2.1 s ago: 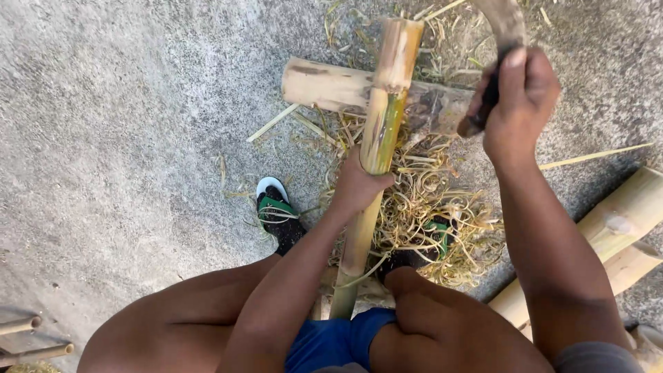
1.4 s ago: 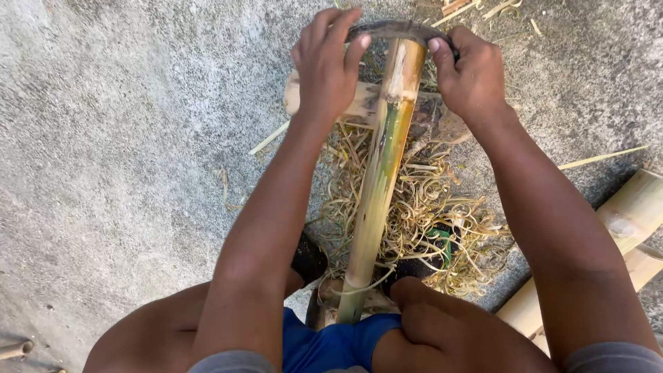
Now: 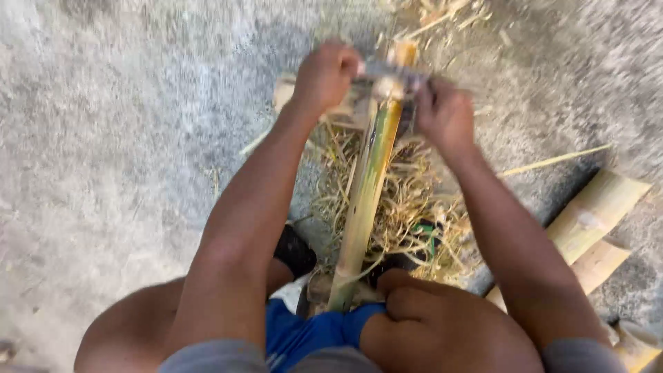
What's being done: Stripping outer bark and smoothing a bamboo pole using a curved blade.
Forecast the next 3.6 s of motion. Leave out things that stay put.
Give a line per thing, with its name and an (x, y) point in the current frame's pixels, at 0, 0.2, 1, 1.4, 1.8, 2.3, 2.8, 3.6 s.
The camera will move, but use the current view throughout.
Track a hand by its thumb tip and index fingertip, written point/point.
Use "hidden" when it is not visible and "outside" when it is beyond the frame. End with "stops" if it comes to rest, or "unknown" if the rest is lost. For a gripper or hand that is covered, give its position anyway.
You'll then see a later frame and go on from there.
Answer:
curved sickle blade with dark handle: (402, 75) (400, 85) (384, 170) (403, 57) (407, 43) (409, 71) (401, 78) (391, 149)
partly peeled green-yellow bamboo pole: (369, 176) (369, 176) (369, 176) (369, 176) (369, 176) (369, 176) (378, 158) (369, 152)
left hand: (353, 63)/(357, 69) (359, 64)/(359, 71) (340, 170)/(341, 170) (366, 58)/(362, 60) (368, 48)/(365, 53) (365, 63)/(366, 70) (395, 204)/(369, 177) (350, 139)/(349, 144)
right hand: (417, 86)/(417, 106) (418, 92)/(417, 109) (400, 169)/(406, 177) (420, 69)/(430, 82) (431, 61)/(437, 80) (424, 74)/(433, 82) (420, 90)/(427, 106) (408, 156)/(414, 166)

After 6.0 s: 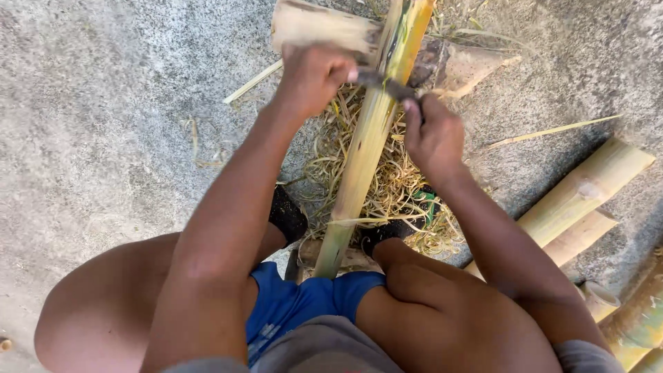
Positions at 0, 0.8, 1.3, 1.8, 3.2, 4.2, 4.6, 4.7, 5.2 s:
curved sickle blade with dark handle: (392, 87) (405, 7) (367, 116) (402, 2) (378, 132) (379, 98) (354, 188) (378, 92) (383, 68)
right hand: (409, 103)/(409, 119) (430, 26)/(438, 48) (388, 126)/(394, 135) (425, 20)/(427, 42) (396, 139)/(397, 153) (399, 111)/(405, 125) (378, 181)/(385, 187) (399, 100)/(402, 112) (405, 80)/(406, 98)

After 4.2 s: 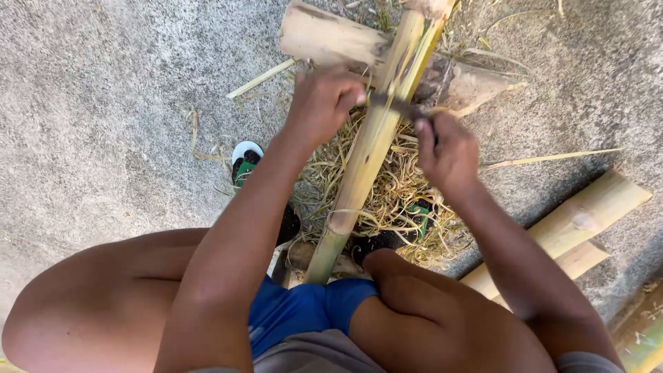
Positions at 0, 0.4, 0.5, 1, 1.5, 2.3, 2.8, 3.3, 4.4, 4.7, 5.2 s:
curved sickle blade with dark handle: (402, 107) (366, 193) (401, 100) (409, 78) (385, 157) (385, 138) (429, 158) (502, 187) (439, 136) (437, 127) (439, 134)
partly peeled green-yellow bamboo pole: (376, 133) (376, 133) (376, 133) (376, 133) (376, 133) (376, 133) (376, 133) (376, 133) (379, 148) stops
left hand: (358, 93)/(355, 102) (329, 192)/(329, 193) (347, 106)/(347, 109) (368, 67)/(361, 76) (341, 161)/(342, 164) (342, 127)/(340, 132) (398, 125)/(394, 120) outside (413, 85)/(394, 68) stops
right hand: (422, 121)/(425, 136) (391, 189)/(397, 195) (421, 111)/(423, 123) (430, 91)/(429, 109) (403, 168)/(408, 175) (400, 151)/(402, 150) (438, 196)/(425, 201) (481, 180)/(494, 177) (476, 153)/(488, 157) (476, 144)/(487, 157) (480, 145)/(494, 159)

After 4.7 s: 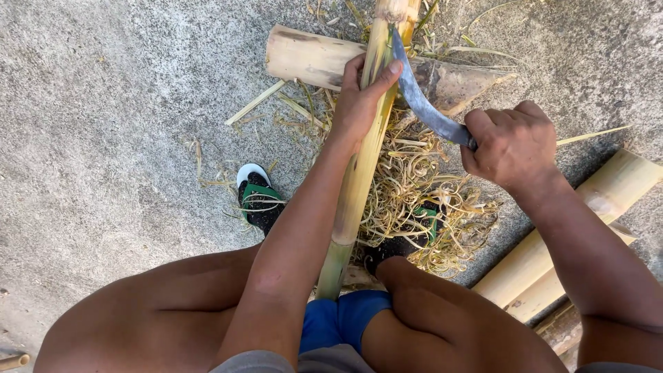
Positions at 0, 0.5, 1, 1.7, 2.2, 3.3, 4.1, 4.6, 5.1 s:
curved sickle blade with dark handle: (428, 114) (431, 120) (430, 114) (430, 107) (435, 108) (430, 111) (415, 125) (428, 108) (423, 127)
left hand: (396, 68)/(372, 57) (397, 71)/(374, 56) (395, 66)/(372, 57) (395, 62)/(374, 64) (396, 67)/(373, 65) (394, 63)/(370, 82) (396, 67)/(394, 85) (388, 64)/(387, 84) (393, 74)/(376, 66)
right hand: (471, 126)/(484, 139) (475, 127)/(492, 140) (474, 121)/(494, 140) (472, 122)/(491, 135) (483, 117)/(504, 134) (472, 124)/(487, 139) (442, 144)/(447, 155) (422, 156)/(428, 155) (457, 146)/(463, 152)

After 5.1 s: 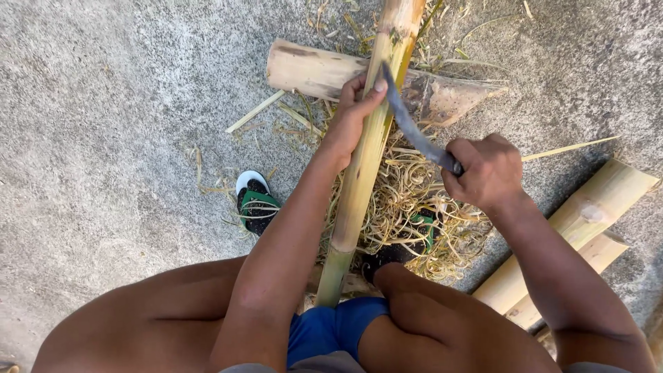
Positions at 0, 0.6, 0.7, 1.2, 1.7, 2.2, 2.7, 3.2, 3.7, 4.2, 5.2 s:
curved sickle blade with dark handle: (416, 137) (414, 134) (414, 134) (413, 130) (413, 131) (412, 127) (413, 129) (410, 120) (448, 109) (424, 123) (409, 115)
left hand: (385, 87)/(369, 79) (395, 97)/(369, 78) (396, 96)/(369, 79) (395, 89)/(371, 80) (393, 89)/(370, 81) (394, 79)/(371, 79) (392, 82)/(370, 79) (392, 74)/(370, 77) (396, 57)/(373, 31) (340, 1)/(339, 18) (388, 59)/(369, 65)
right hand: (450, 154)/(456, 160) (451, 153)/(458, 160) (452, 153)/(459, 160) (450, 146)/(458, 158) (450, 149)/(458, 158) (443, 143)/(448, 157) (444, 153)/(452, 156) (444, 138)/(450, 148) (435, 150)/(443, 155) (445, 151)/(451, 152) (448, 127)/(460, 145)

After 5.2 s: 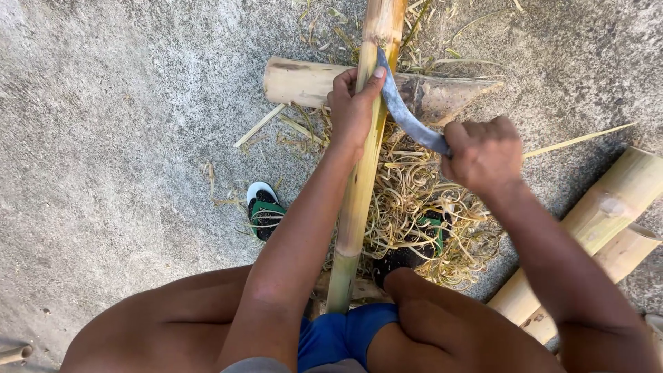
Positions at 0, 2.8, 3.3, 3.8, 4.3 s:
curved sickle blade with dark handle: (408, 123) outside (425, 16) outside outside
partly peeled green-yellow bamboo pole: (366, 159) (402, 147) (401, 149) (402, 144) (397, 150)
left hand: (381, 70)/(366, 76) (428, 121)/(393, 99) (430, 123)/(392, 106) (429, 130)/(387, 111) (428, 123)/(388, 111)
right hand: (450, 132)/(463, 150) outside (475, 10)/(495, 18) outside outside

